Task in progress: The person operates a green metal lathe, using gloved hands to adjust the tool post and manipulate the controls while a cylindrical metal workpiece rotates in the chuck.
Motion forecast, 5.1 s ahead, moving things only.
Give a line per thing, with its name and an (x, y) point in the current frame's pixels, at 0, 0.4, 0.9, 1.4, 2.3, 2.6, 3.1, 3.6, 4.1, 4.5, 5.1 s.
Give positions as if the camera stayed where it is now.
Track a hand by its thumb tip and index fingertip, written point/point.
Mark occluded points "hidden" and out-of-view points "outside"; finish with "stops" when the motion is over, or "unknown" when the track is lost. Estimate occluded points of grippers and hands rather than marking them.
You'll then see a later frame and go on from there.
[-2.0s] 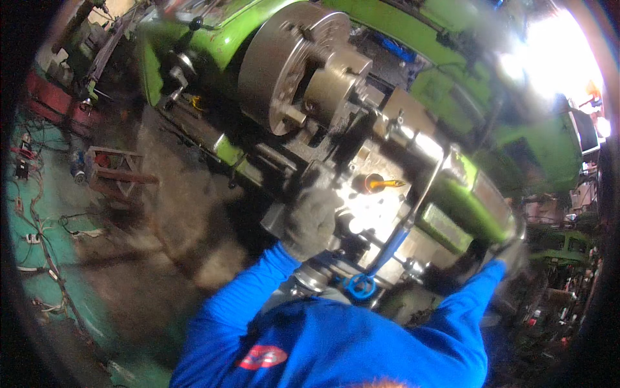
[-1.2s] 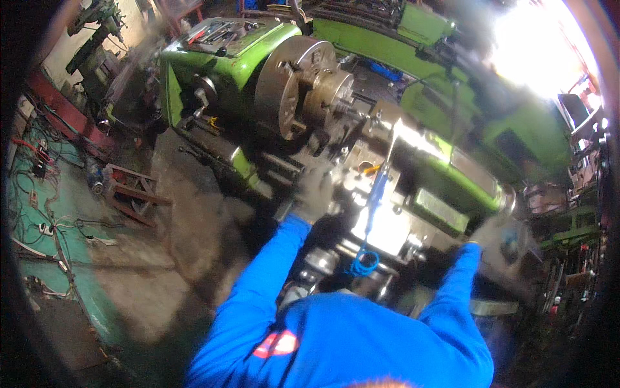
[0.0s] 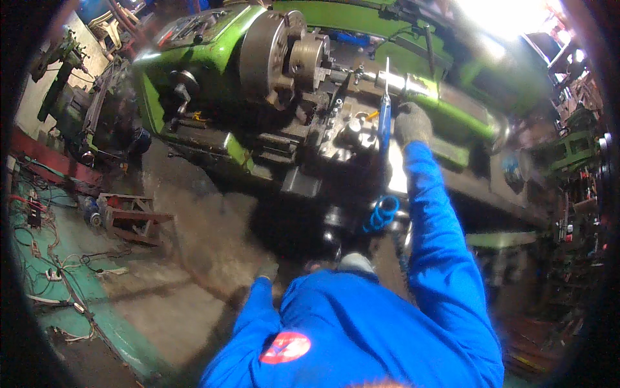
left hand: (276, 267)/(274, 267) (287, 255)/(288, 254) (278, 262)/(279, 261) (281, 255)/(280, 254) (279, 247)/(278, 246) (282, 237)/(282, 237) (277, 237)/(277, 237) (276, 244)/(275, 243) (259, 205)/(257, 204) (252, 187)/(252, 188) (256, 183)/(249, 171)
right hand: (401, 114)/(401, 108) (398, 110)/(398, 104) (380, 109)/(388, 107) (373, 107)/(376, 108) (386, 118)/(386, 114) (398, 124)/(392, 119) (397, 125)/(391, 119) (389, 125)/(384, 119) (404, 132)/(400, 128) (411, 136)/(407, 133) (407, 135)/(403, 129)

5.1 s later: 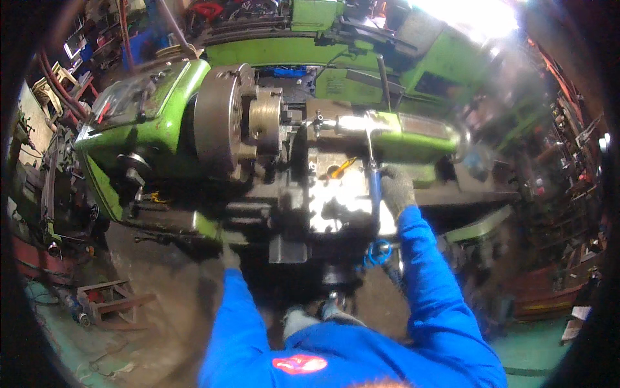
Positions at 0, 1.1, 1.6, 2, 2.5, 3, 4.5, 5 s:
blue air blow gun: (375, 186) (401, 191) (464, 155) (365, 125) (339, 131) (323, 133) (329, 141) (325, 142)
lathe control lever with black knob: hidden (223, 237) (224, 235) (238, 250) stops
left hand: (234, 252)/(223, 240) (234, 253)/(226, 247) (247, 239)/(234, 235) (361, 203)/(345, 187) (355, 201)/(341, 192) stops
right hand: (384, 180)/(378, 174) (384, 196)/(395, 185) (464, 156)/(459, 140) (356, 127)/(353, 124) (327, 139)/(323, 130) (315, 139)/(320, 136) (321, 151)/(326, 141) (319, 152)/(322, 141)

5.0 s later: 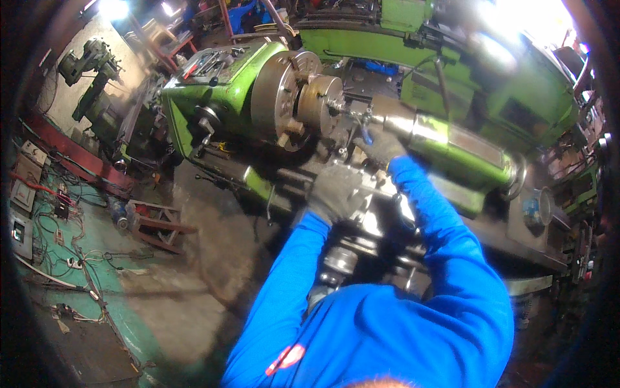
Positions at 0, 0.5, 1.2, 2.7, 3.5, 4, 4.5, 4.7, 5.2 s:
blue air blow gun: (365, 134) (367, 135) (364, 135) (367, 138) (360, 136) (360, 137) (366, 140) (361, 139) (443, 153)
right hand: (358, 141)/(367, 134) (358, 142)/(370, 134) (356, 140)/(368, 137) (360, 144)/(370, 139) (355, 143)/(367, 140) (353, 146)/(366, 137) (359, 148)/(372, 137) (357, 148)/(369, 140) (426, 150)/(435, 140)

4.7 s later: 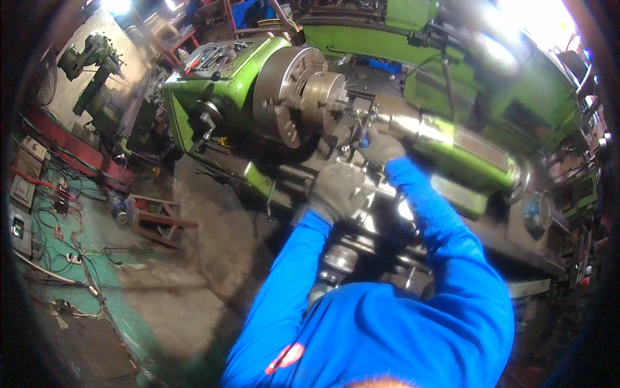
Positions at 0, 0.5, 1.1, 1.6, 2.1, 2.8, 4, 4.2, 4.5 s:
blue air blow gun: (363, 137) (446, 153) (388, 178) (369, 177) stops
yellow-handled brush: hidden (377, 162) (377, 162) (377, 162) (373, 160) (375, 153) (385, 153) (375, 123) (362, 103)
small red oil cup: hidden (368, 164) (368, 164) (368, 164) (368, 164) (373, 174) (356, 152) stops
left hand: (368, 192)/(362, 178) (361, 193)/(355, 173) (280, 226)/(275, 228) (293, 195)/(293, 190) (346, 168)/(353, 152) (370, 170)/(371, 162) (328, 186)/(323, 168) (348, 192)/(337, 167) (343, 187)/(338, 170)
right hand: (359, 146)/(371, 138) (429, 150)/(438, 140) (387, 190)/(409, 167) (421, 166)/(427, 162) (385, 167)/(389, 158) (384, 172)/(385, 160) (406, 156)/(403, 157) (401, 135)/(397, 126) (383, 107)/(385, 103)

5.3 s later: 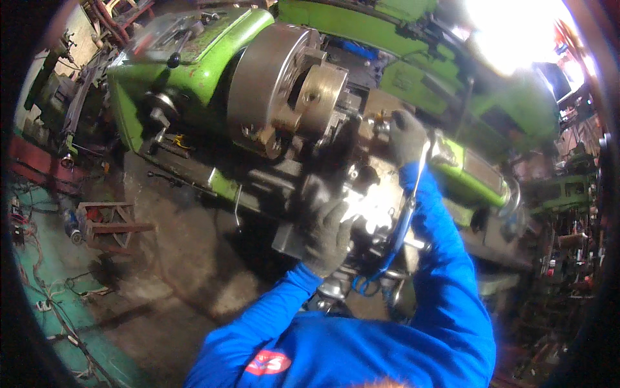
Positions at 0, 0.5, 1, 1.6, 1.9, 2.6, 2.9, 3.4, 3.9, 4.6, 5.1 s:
yellow-handled brush: (379, 118) (368, 117) (375, 114) (385, 120) (384, 136) (381, 172) (380, 168) (379, 162) (383, 152) (379, 119) (375, 125)
small red oil cup: (367, 177) (367, 177) (367, 177) (367, 177) (367, 177) (365, 178) (366, 179) (360, 166) (357, 151) (357, 135) (354, 136)
left hand: (348, 221)/(347, 205) (348, 222)/(348, 207) (348, 222)/(348, 208) (338, 216)/(336, 200) (314, 180)/(313, 166) (361, 164)/(352, 161) (363, 162)/(355, 161) (353, 159)/(356, 156) (362, 163)/(356, 140) (356, 141)/(351, 129) (350, 138)/(350, 128)
right hand: (390, 123)/(394, 113) (382, 133)/(383, 125) (389, 112)/(390, 107) (401, 116)/(401, 112) (401, 173)/(401, 159) (390, 178)/(389, 171) (384, 178)/(382, 173) (391, 177)/(391, 163) (396, 161)/(396, 155) (393, 127)/(397, 122) (388, 136)/(393, 129)

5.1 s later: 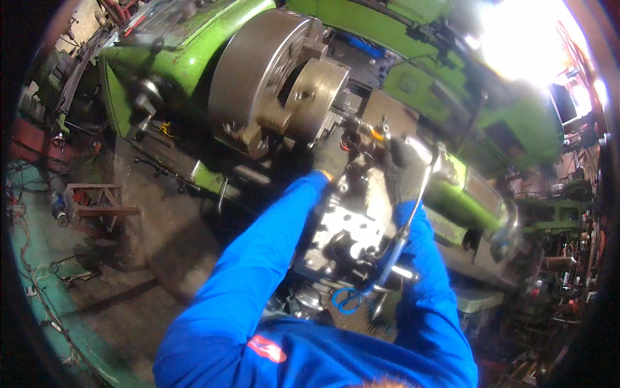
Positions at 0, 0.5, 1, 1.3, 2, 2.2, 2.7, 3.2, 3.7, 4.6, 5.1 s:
yellow-handled brush: (375, 133) (375, 121) (381, 129) (381, 150) (378, 199) (378, 199) (378, 199) (378, 199) (378, 199) hidden hidden
small red oil cup: (350, 141) (351, 142) (354, 160) (361, 185) (367, 195) stops
metal tailstock handwheel: (507, 228) (507, 228) (507, 228) (507, 228) (507, 228) (504, 223) (510, 227) (509, 221) (509, 221) (512, 244) (512, 244)
left hand: (346, 142)/(346, 130) (344, 144)/(347, 130) (341, 164)/(348, 145) (342, 168)/(348, 158) (257, 198)/(254, 195) (227, 219)/(217, 212) (226, 223)/(221, 218) (257, 209)/(256, 183) (353, 262)/(332, 202) (259, 257)/(243, 235) (212, 299)/(211, 294)
right hand: (388, 146)/(394, 138) (391, 126)/(395, 123) (401, 129)/(403, 126) (394, 190)/(397, 180) (474, 219)/(485, 217) (507, 237)/(510, 246) (517, 222)/(507, 220) (512, 220)/(508, 221) (507, 219)/(505, 218) (457, 226)/(462, 209) (422, 209)/(423, 197)

